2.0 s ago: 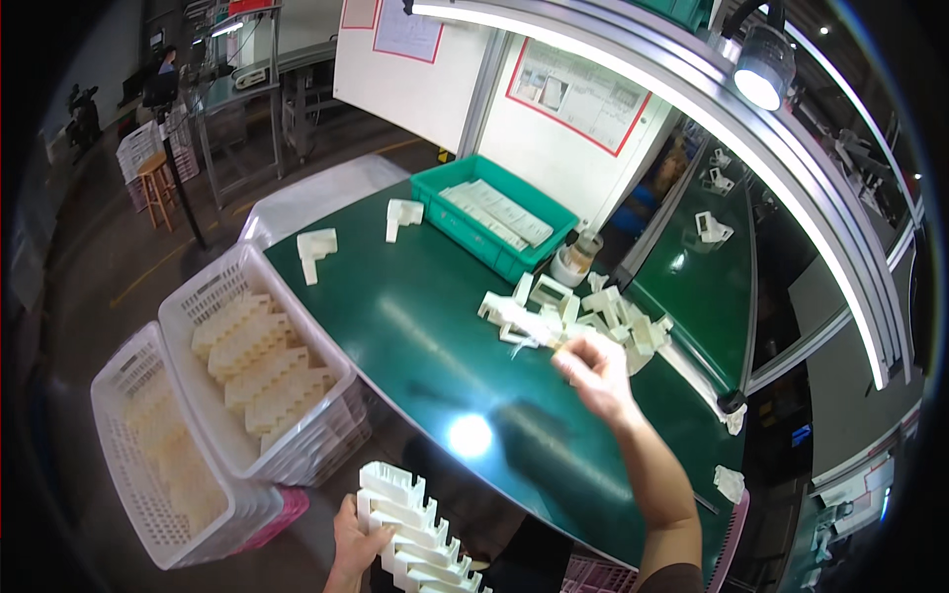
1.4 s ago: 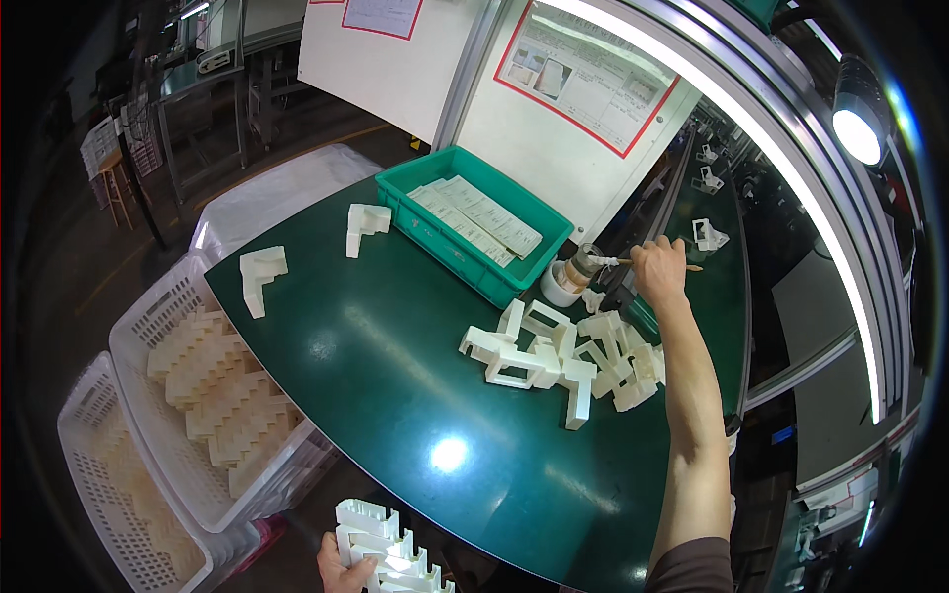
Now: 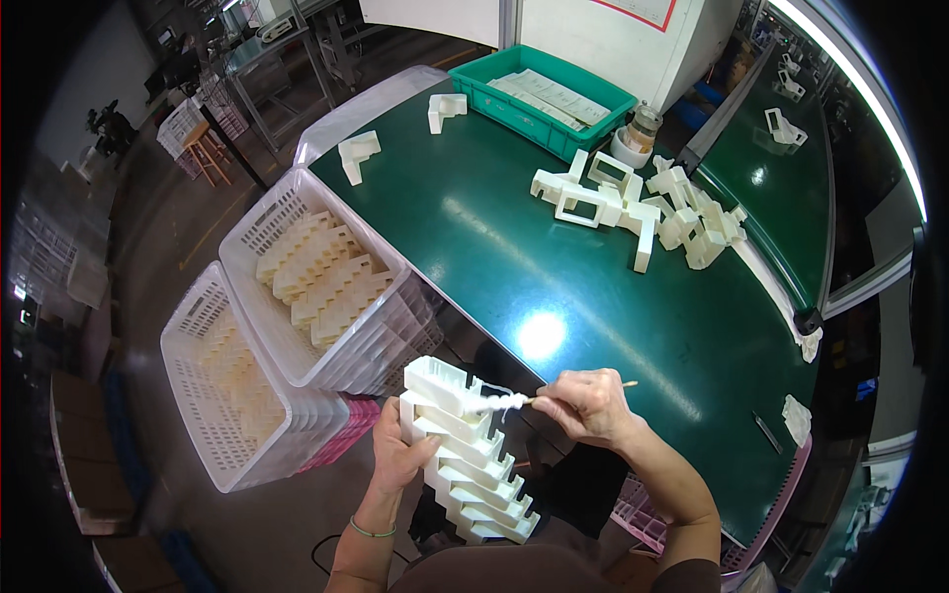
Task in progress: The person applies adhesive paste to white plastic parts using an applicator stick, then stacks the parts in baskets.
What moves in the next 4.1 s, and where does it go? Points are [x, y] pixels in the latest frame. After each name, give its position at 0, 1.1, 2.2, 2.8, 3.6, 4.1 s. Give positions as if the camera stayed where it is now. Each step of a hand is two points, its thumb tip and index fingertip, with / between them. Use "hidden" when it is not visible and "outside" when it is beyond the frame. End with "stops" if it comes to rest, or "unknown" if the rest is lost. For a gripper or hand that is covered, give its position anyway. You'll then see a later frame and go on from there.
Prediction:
applicator stick with white tip: [540, 399] [528, 429] [535, 472] [556, 483] [535, 520] [570, 520]
left hand: [437, 437]/[422, 404] [440, 428]/[428, 399] [434, 427]/[423, 394] [432, 423]/[422, 390] [439, 417]/[430, 391] [429, 420]/[418, 392]
right hand: [535, 401]/[542, 398] [527, 435]/[540, 434] [536, 475]/[542, 479] [552, 489]/[559, 491] [538, 521]/[544, 522] [572, 520]/[572, 521]

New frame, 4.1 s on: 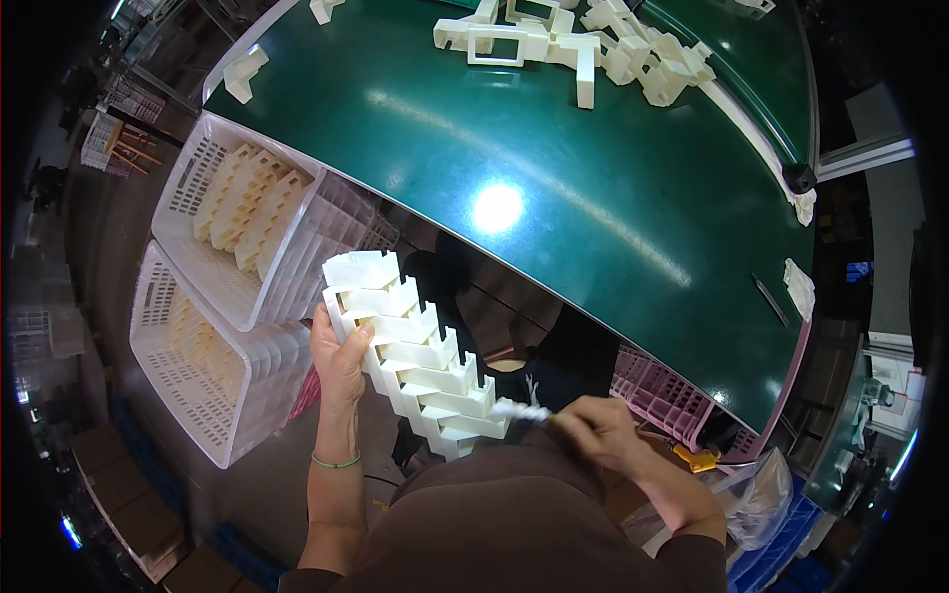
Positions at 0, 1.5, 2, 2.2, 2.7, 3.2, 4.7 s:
nested stack of white plastic parts: [409, 357] [413, 365] [418, 366] [416, 365] [407, 354] [407, 329] [466, 328]
applicator stick with white tip: [556, 418] [511, 358] [490, 330] [497, 295] [523, 220] [675, 172] [648, 124]
left hand: [367, 327]/[351, 298] [364, 350]/[341, 309] [380, 352]/[352, 320] [377, 350]/[348, 321] [364, 331]/[343, 294] [364, 299]/[350, 257] [444, 286]/[438, 238]
right hand: [558, 418]/[558, 419] [513, 356]/[517, 362] [495, 330]/[504, 336] [492, 299]/[499, 310] [526, 223]/[535, 229] [667, 169]/[671, 180] [699, 458]/[725, 480]

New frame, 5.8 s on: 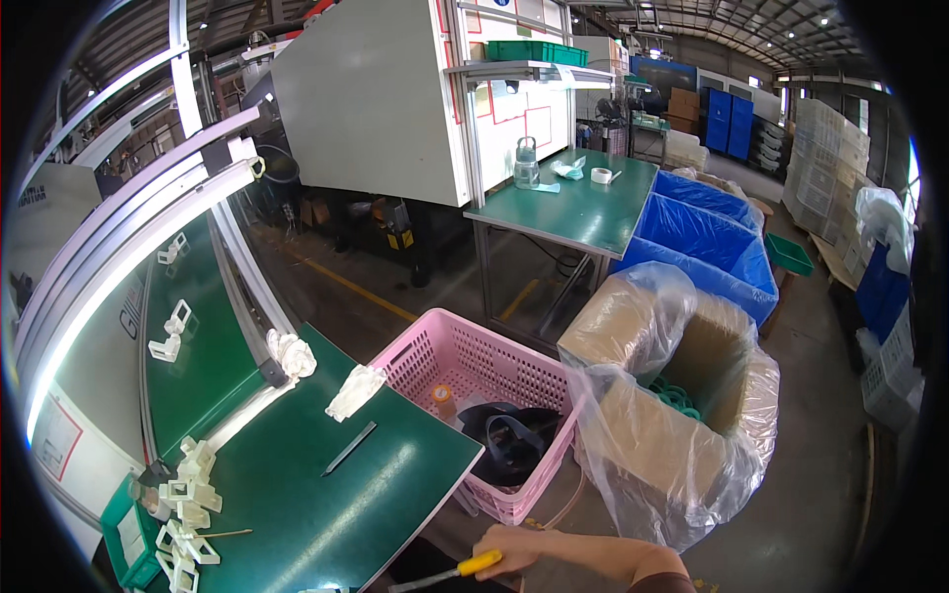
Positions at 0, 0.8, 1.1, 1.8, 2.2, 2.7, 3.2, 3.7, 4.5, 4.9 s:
yellow air blow gun: [477, 563] [548, 513] [559, 442] hidden hidden hidden hidden hidden [546, 473] [546, 473]
right hand: [487, 577]/[486, 561] [537, 525]/[537, 512] [546, 444]/[547, 434] outside unknown

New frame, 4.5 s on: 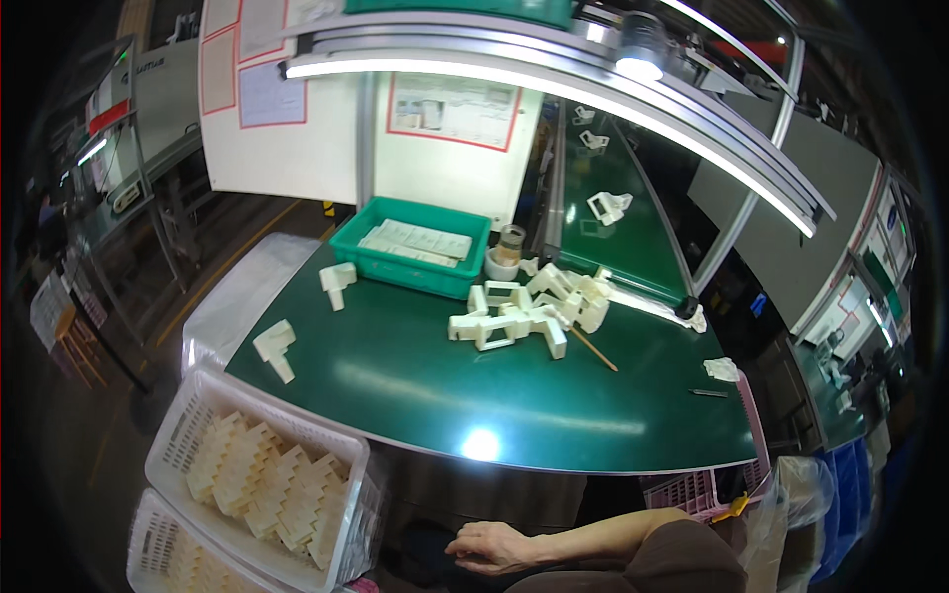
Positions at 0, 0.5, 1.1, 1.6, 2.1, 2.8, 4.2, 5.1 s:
applicator stick with white tip: [587, 344] [587, 344] [587, 340] [683, 383] [725, 397] stops
white plastic corner bracket: [550, 331] [550, 331] [550, 331] [550, 331] [568, 353] [540, 365] [512, 364] [467, 388]
white plastic corner bracket: [590, 316] [590, 316] [590, 316] [590, 316] [590, 316] [590, 316] [534, 377] [489, 392]
white plastic corner bracket: hidden [591, 291] [591, 291] [591, 291] [591, 291] [591, 291] [598, 318] [516, 397]
left hand: outside [250, 560]/[239, 556] [500, 424]/[500, 414] [529, 361]/[546, 335] [551, 378]/[557, 371] [547, 392]/[523, 357] [543, 385]/[523, 370] [517, 426]/[505, 455]
right hand: [460, 565]/[450, 553] [599, 399]/[601, 386] [585, 354]/[584, 345] [682, 397]/[683, 392] [725, 406]/[726, 403] [612, 337]/[619, 308] [612, 330]/[608, 317] [500, 408]/[489, 409]

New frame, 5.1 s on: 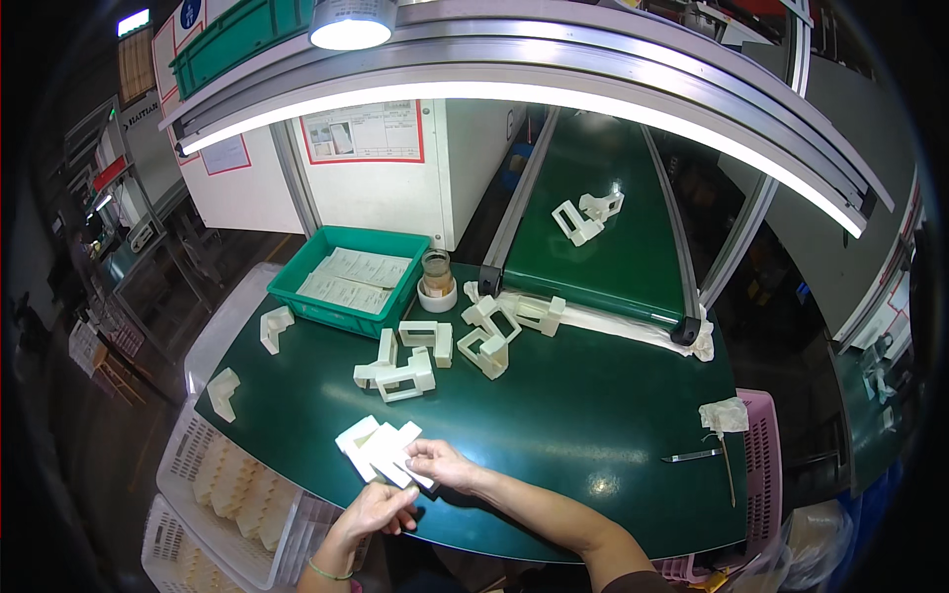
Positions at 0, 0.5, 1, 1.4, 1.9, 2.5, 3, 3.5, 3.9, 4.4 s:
white plastic corner bracket: [540, 313] [534, 313] [522, 424] [444, 442] [435, 455] [426, 457] stops
white plastic corner bracket: [483, 351] [483, 351] [483, 351] [483, 351] [483, 351] [483, 351] [479, 370] [455, 459] [447, 460] [447, 460]
white plastic corner bracket: [492, 319] [492, 319] [492, 319] [492, 319] [492, 319] [492, 319] [492, 319] [492, 319] [485, 317] [504, 370]
left hand: [410, 487]/[407, 508] [338, 465]/[320, 448] [350, 462]/[327, 443] [367, 456]/[348, 442] [370, 454]/[348, 442] [363, 454]/[345, 441] [348, 455]/[333, 441] stops
right hand: [407, 461]/[400, 459] [556, 322]/[548, 304] [526, 406]/[529, 404] [456, 404]/[451, 430] [429, 458]/[414, 440] [422, 448]/[416, 433] [498, 395]/[492, 376] [448, 446]/[450, 455] [480, 366]/[495, 348] [530, 363]/[525, 366]

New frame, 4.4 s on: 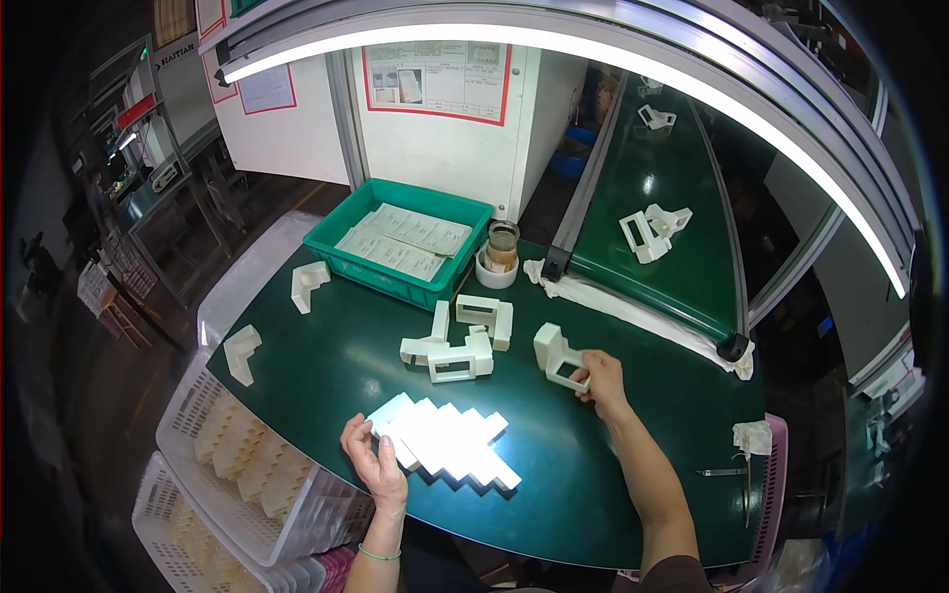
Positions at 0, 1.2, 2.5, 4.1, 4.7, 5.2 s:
white plastic corner bracket: [390, 421] [365, 404] [358, 400] stops
white plastic corner bracket: [420, 431] [391, 416] [384, 414] stops
white plastic corner bracket: [443, 439] [417, 427] [408, 424] stops
white plastic corner bracket: [467, 445] [441, 436] [431, 435] stops
white plastic corner bracket: [492, 452] [463, 445] [453, 444] stops
white plastic corner bracket: [560, 360] [485, 454] [473, 453] stops
white plastic corner bracket: [485, 316] [485, 316] [496, 462] stops
white plastic corner bracket: [460, 360] [460, 360] [460, 360] [526, 473] stops
white plastic corner bracket: [427, 341] [427, 341] [427, 341] [427, 341] [427, 341] [486, 355]
right hand: [585, 357]/[577, 358] [485, 458]/[487, 453] [504, 454]/[500, 444] [537, 430]/[535, 433] [506, 383]/[493, 364] [507, 373]/[511, 357]

